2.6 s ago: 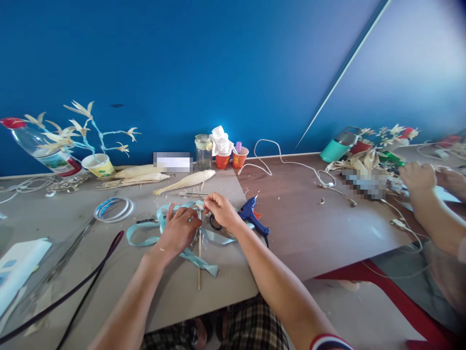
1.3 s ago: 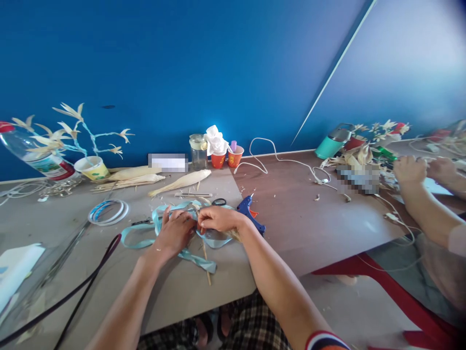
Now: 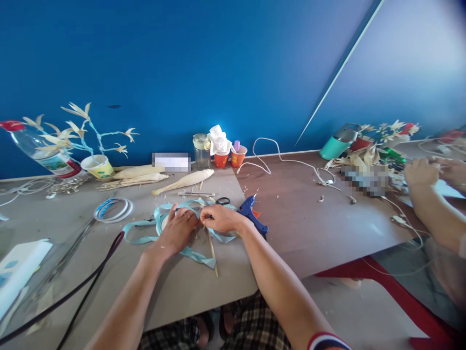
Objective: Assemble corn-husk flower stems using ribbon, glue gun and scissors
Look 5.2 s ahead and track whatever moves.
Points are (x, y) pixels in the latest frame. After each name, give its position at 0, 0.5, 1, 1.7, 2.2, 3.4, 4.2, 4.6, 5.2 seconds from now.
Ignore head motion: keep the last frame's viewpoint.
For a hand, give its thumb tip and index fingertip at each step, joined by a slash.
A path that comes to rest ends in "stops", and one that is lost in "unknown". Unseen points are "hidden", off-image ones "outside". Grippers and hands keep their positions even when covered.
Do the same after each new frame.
small corn-husk flower piece: hidden hidden (198, 211) (193, 205) (192, 200) (195, 207) (195, 212) stops
left hand: (191, 223)/(197, 226) (190, 226)/(195, 229) (193, 212)/(192, 207) (193, 208)/(191, 207) (183, 206)/(181, 205) (193, 213)/(194, 210) (192, 216)/(195, 217) (195, 217)/(197, 216) (191, 209)/(194, 219)
right hand: (207, 221)/(204, 225) (205, 215)/(203, 218) (210, 192)/(211, 196) (204, 201)/(204, 204) (207, 195)/(208, 199) (201, 204)/(199, 207) (200, 208)/(198, 213) (200, 208)/(197, 212) (197, 210)/(194, 214)

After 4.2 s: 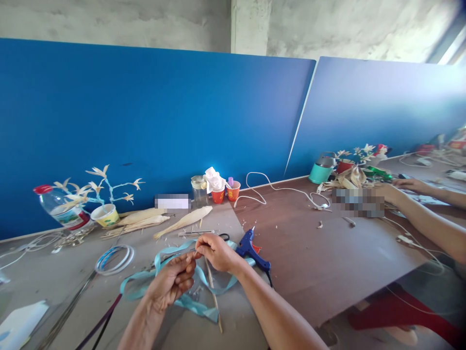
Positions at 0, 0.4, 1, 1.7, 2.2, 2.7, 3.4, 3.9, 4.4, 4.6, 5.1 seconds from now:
small corn-husk flower piece: (196, 253) (197, 253) (193, 253) (193, 251) (184, 251) (184, 247) (166, 242) (138, 241) (153, 240) (176, 245) (191, 258)
left hand: (193, 258)/(196, 258) (195, 258)/(198, 257) (192, 250)/(195, 261) (194, 255)/(194, 260) (186, 253)/(187, 256) (187, 248)/(186, 254) (168, 244)/(168, 245) (144, 242)/(144, 244) (158, 241)/(157, 244) (178, 247)/(176, 251) (191, 260)/(186, 269)
right hand: (200, 248)/(198, 254) (200, 248)/(197, 253) (198, 250)/(195, 255) (197, 248)/(197, 255) (205, 235)/(206, 245) (209, 235)/(205, 236) (195, 250)/(191, 247) (177, 306)/(169, 296) (191, 253)/(187, 254) (198, 244)/(198, 248) (203, 249)/(200, 248)

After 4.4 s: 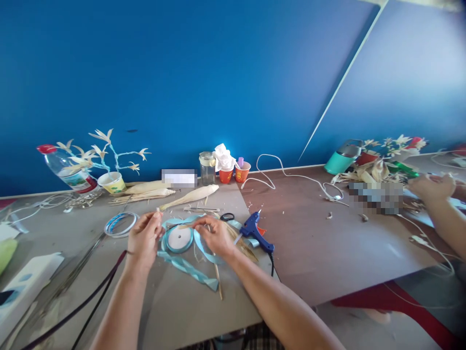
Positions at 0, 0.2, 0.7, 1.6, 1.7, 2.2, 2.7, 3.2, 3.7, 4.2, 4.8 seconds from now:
small corn-husk flower piece: (158, 211) (181, 219) (196, 232) (200, 231) (200, 230) (197, 221) (195, 220) (200, 229) (199, 231) (198, 231) (196, 227)
left hand: (163, 212)/(163, 215) (183, 220)/(181, 223) (196, 234)/(190, 241) (200, 236)/(195, 241) (200, 236)/(196, 240) (196, 226)/(192, 234) (200, 229)/(196, 235) (202, 236)/(199, 241) (201, 237)/(197, 244) (202, 237)/(198, 245) (201, 236)/(191, 244)
right hand: (196, 227)/(192, 227) (204, 220)/(203, 223) (208, 225)/(205, 223) (205, 226)/(204, 223) (205, 226)/(204, 222) (199, 225)/(199, 226) (203, 219)/(204, 225) (204, 229)/(202, 235) (203, 232)/(202, 237) (201, 232)/(201, 236) (204, 228)/(197, 228)

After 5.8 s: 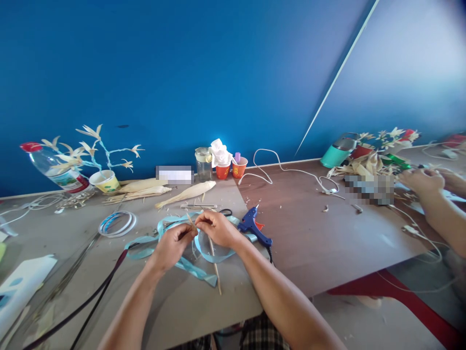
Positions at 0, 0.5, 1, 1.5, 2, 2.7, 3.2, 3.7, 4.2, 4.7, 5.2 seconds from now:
blue hot glue gun: (251, 224) (251, 224) (251, 224) (251, 224) (251, 224) (251, 224) (251, 224) (251, 224) (248, 223) (250, 217) (234, 198)
small corn-husk flower piece: (193, 225) (196, 225) (198, 221) (199, 219) (186, 213) (182, 212) (179, 212) (177, 210) stops
left hand: (198, 232)/(189, 241) (202, 237)/(196, 245) (200, 231)/(194, 238) (197, 226)/(192, 234) (187, 220)/(182, 227) (182, 218)/(179, 225) (181, 217)/(178, 223) (179, 218)/(177, 222) stops
right hand: (199, 225)/(197, 228) (194, 225)/(197, 229) (197, 218)/(199, 223) (198, 217)/(199, 223) (210, 210)/(208, 210) (216, 215)/(213, 214) (217, 212)/(213, 209) (217, 205)/(215, 201) (249, 231)/(257, 221) (255, 221)/(255, 223) (231, 208)/(227, 201)

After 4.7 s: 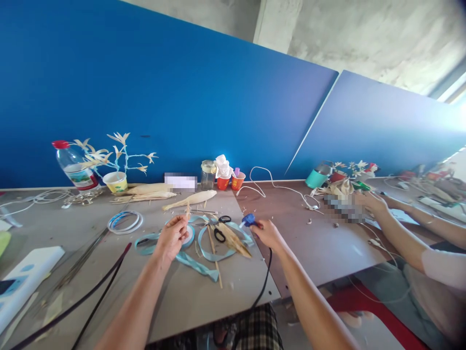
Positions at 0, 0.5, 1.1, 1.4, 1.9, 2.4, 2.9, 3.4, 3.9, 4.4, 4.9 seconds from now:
blue hot glue gun: (249, 221) (244, 197) (217, 213) (217, 213) (209, 222) (207, 223) (207, 224) (207, 224) (207, 224) (209, 223) (219, 210)
right hand: (252, 225)/(252, 227) (239, 207)/(234, 203) (216, 220)/(207, 223) (216, 220)/(208, 226) (208, 234)/(207, 214) (205, 236)/(206, 215) (205, 237)/(205, 215) (205, 236)/(205, 215) (205, 237)/(205, 215) (207, 234)/(205, 215) (215, 221)/(218, 204)

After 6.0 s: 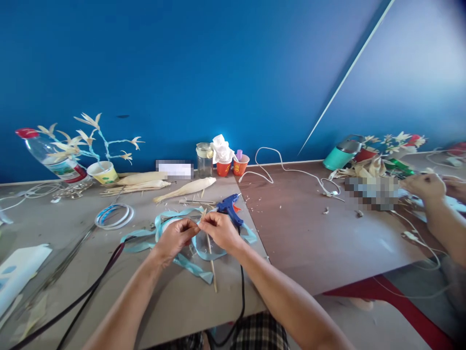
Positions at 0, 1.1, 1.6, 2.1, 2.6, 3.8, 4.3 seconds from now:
small corn-husk flower piece: (199, 223) (204, 219) (201, 217) (201, 217) (202, 217) stops

